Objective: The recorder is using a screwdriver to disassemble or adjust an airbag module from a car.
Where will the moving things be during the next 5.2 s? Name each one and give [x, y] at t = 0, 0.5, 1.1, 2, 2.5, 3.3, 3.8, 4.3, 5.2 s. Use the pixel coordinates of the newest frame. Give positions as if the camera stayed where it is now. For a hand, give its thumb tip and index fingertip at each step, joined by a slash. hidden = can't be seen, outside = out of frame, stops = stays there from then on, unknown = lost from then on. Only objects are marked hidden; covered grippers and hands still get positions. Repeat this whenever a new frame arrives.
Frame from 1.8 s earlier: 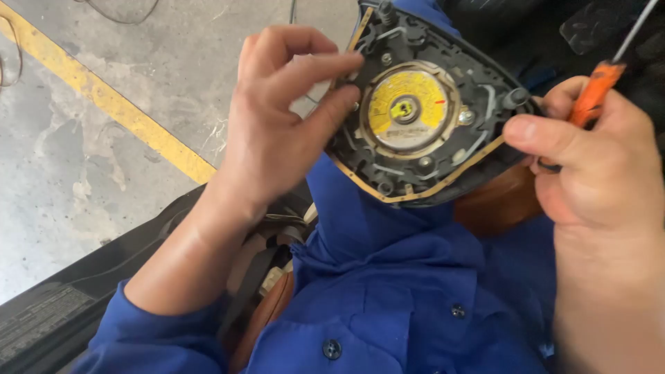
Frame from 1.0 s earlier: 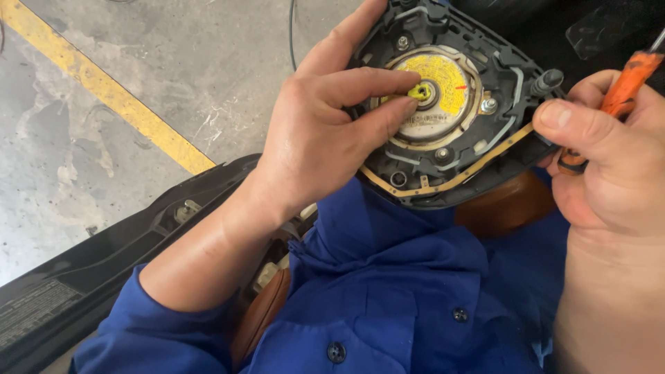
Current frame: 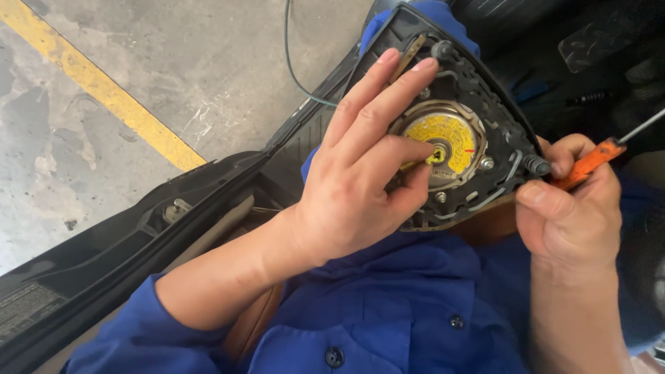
black airbag module with yellow label: [439, 130] [440, 130] [436, 132] [434, 134] [413, 134] [411, 130] stops
orange and black screwdriver: [592, 162] [589, 171] [580, 171] [580, 171] outside [599, 155] [550, 167] [535, 169] [541, 153]
left hand: [418, 160]/[420, 151] [429, 172]/[416, 144] [421, 171]/[422, 138] [425, 180]/[426, 142] [411, 181]/[414, 146] [404, 175]/[408, 141] stops
right hand: [528, 196]/[559, 187] [519, 203]/[551, 192] [518, 202]/[546, 191] [518, 193]/[546, 177] [645, 240]/[655, 230] [649, 158]/[612, 121] [501, 157]/[552, 145] [482, 155]/[531, 146] [491, 147]/[547, 125]

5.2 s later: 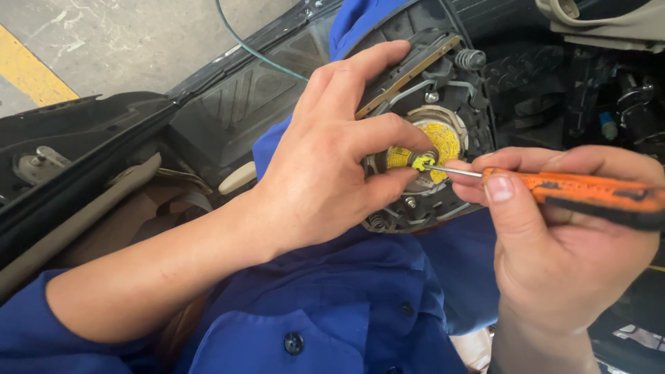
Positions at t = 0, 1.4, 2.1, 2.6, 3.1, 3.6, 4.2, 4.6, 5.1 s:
black airbag module with yellow label: [424, 131] [435, 131] [428, 135] [431, 138] [443, 138] stops
orange and black screwdriver: [553, 188] [564, 223] [570, 168] [607, 213] [564, 206] [552, 207] stops
left hand: [404, 179]/[425, 143] [403, 179]/[432, 143] [401, 180]/[427, 148] [402, 183]/[425, 154] [410, 176]/[433, 132] [427, 174]/[452, 147] [428, 173]/[448, 152] [427, 170]/[445, 151] [422, 171]/[443, 141]
right hand: [504, 171]/[563, 162] [506, 195]/[563, 193] [562, 170]/[557, 149] [603, 189]/[596, 186] [497, 196]/[524, 209] [478, 195]/[508, 222] [475, 195]/[505, 222] [473, 196]/[501, 214] [477, 193]/[507, 214]

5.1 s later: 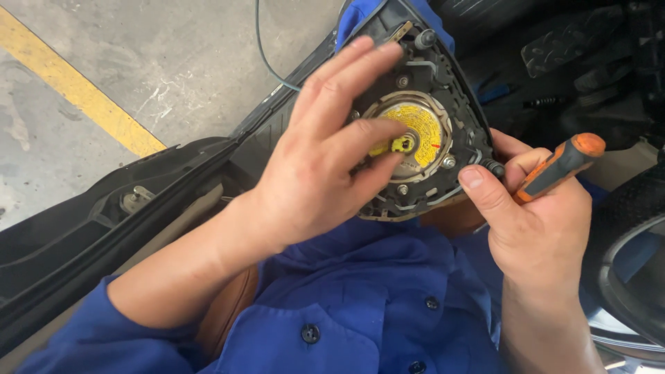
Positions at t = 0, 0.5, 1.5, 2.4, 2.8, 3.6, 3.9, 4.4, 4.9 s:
black airbag module with yellow label: [412, 124] [408, 123] [406, 130] [371, 130] [372, 126] [364, 121] [344, 119] [356, 116] [352, 117]
orange and black screwdriver: [544, 178] [555, 178] [633, 237] [477, 101] [487, 120] [484, 167] [511, 169] [493, 200] [475, 184]
left hand: [393, 158]/[398, 126] [385, 150]/[391, 115] [368, 149]/[383, 124] [334, 142]/[347, 117] [349, 145]/[360, 118] [350, 167]/[364, 130] [341, 160]/[323, 59] [332, 113]/[326, 63] [333, 107]/[327, 67]
right hand: [467, 174]/[505, 192] [475, 166]/[511, 184] [613, 172]/[571, 186] [451, 111]/[479, 77] [463, 122]/[490, 97] [443, 176]/[474, 130] [479, 184]/[521, 156] [482, 222]/[475, 169] [466, 211]/[469, 149]

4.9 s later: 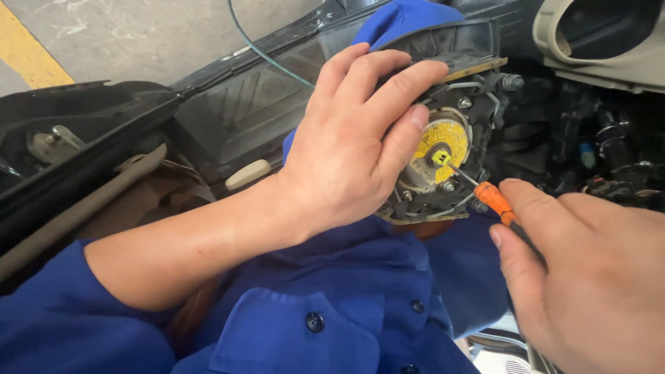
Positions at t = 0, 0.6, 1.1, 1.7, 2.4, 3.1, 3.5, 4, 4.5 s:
black airbag module with yellow label: [436, 131] [437, 134] [439, 134] [453, 138] [444, 140] [454, 137] [452, 138] [443, 138] [394, 138]
orange and black screwdriver: [509, 215] [507, 224] [520, 213] [529, 215] [488, 205] [516, 202] [504, 204] [539, 196] [553, 237]
left hand: [416, 115]/[429, 74] [411, 115]/[427, 77] [409, 112]/[425, 77] [411, 105]/[429, 71] [414, 112]/[432, 76] [411, 101]/[433, 68] [410, 100]/[431, 66] [422, 78]/[434, 56] [419, 63]/[444, 65]
right hand: [496, 237]/[510, 184] [483, 226]/[496, 194] [499, 215]/[500, 186] [514, 218]/[505, 185] [481, 217]/[492, 201] [505, 202]/[499, 177] [514, 199]/[512, 186] [498, 198]/[528, 142] [513, 228]/[532, 207]

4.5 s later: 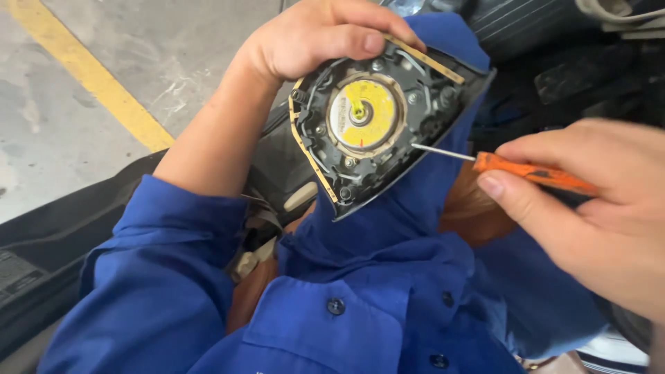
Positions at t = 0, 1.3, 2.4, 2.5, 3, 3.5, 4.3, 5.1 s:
black airbag module with yellow label: [379, 116] [373, 133] [378, 136] [377, 136] [379, 139] [381, 149] [364, 135] [424, 109]
orange and black screwdriver: [528, 171] [418, 189] [467, 188] [454, 184] [440, 170] [491, 185] [498, 169] [545, 194]
left hand: [380, 46]/[410, 43] [426, 101]/[446, 89] [432, 105]/[450, 100] [431, 106]/[450, 100] [422, 104]/[445, 89] [392, 105]/[424, 95] unknown
right hand: [486, 170]/[501, 146] [404, 180]/[422, 177] [440, 178]/[478, 170] [447, 176]/[478, 172] [434, 170]/[483, 178] [456, 177]/[477, 159] [441, 173]/[467, 175] [485, 184]/[505, 193]

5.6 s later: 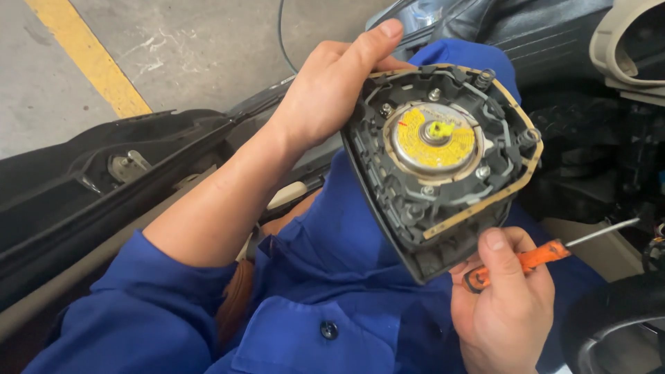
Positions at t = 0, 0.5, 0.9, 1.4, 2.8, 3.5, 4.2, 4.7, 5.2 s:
black airbag module with yellow label: [439, 158] [434, 164] [491, 177] [477, 172] [465, 184] [461, 186] [463, 183] [474, 184] [475, 190]
orange and black screwdriver: [535, 258] [504, 248] [521, 262] [514, 272] [505, 297] [503, 295] [502, 290] [509, 288] [509, 290]
left hand: [389, 26]/[410, 75] [415, 52]/[428, 81] [499, 104]/[503, 99] [446, 212]/[463, 190] [432, 225]/[407, 216] [426, 228]/[406, 218] [426, 225]/[409, 216] [442, 226]/[442, 204] [435, 216]/[439, 205]
right hand: [497, 238]/[488, 248] [503, 238]/[470, 239] [492, 236]/[487, 214] [455, 248]/[480, 255] [431, 267]/[474, 271] [433, 269]/[474, 250] [431, 268]/[475, 254] [438, 263]/[487, 276] [437, 266]/[489, 277]

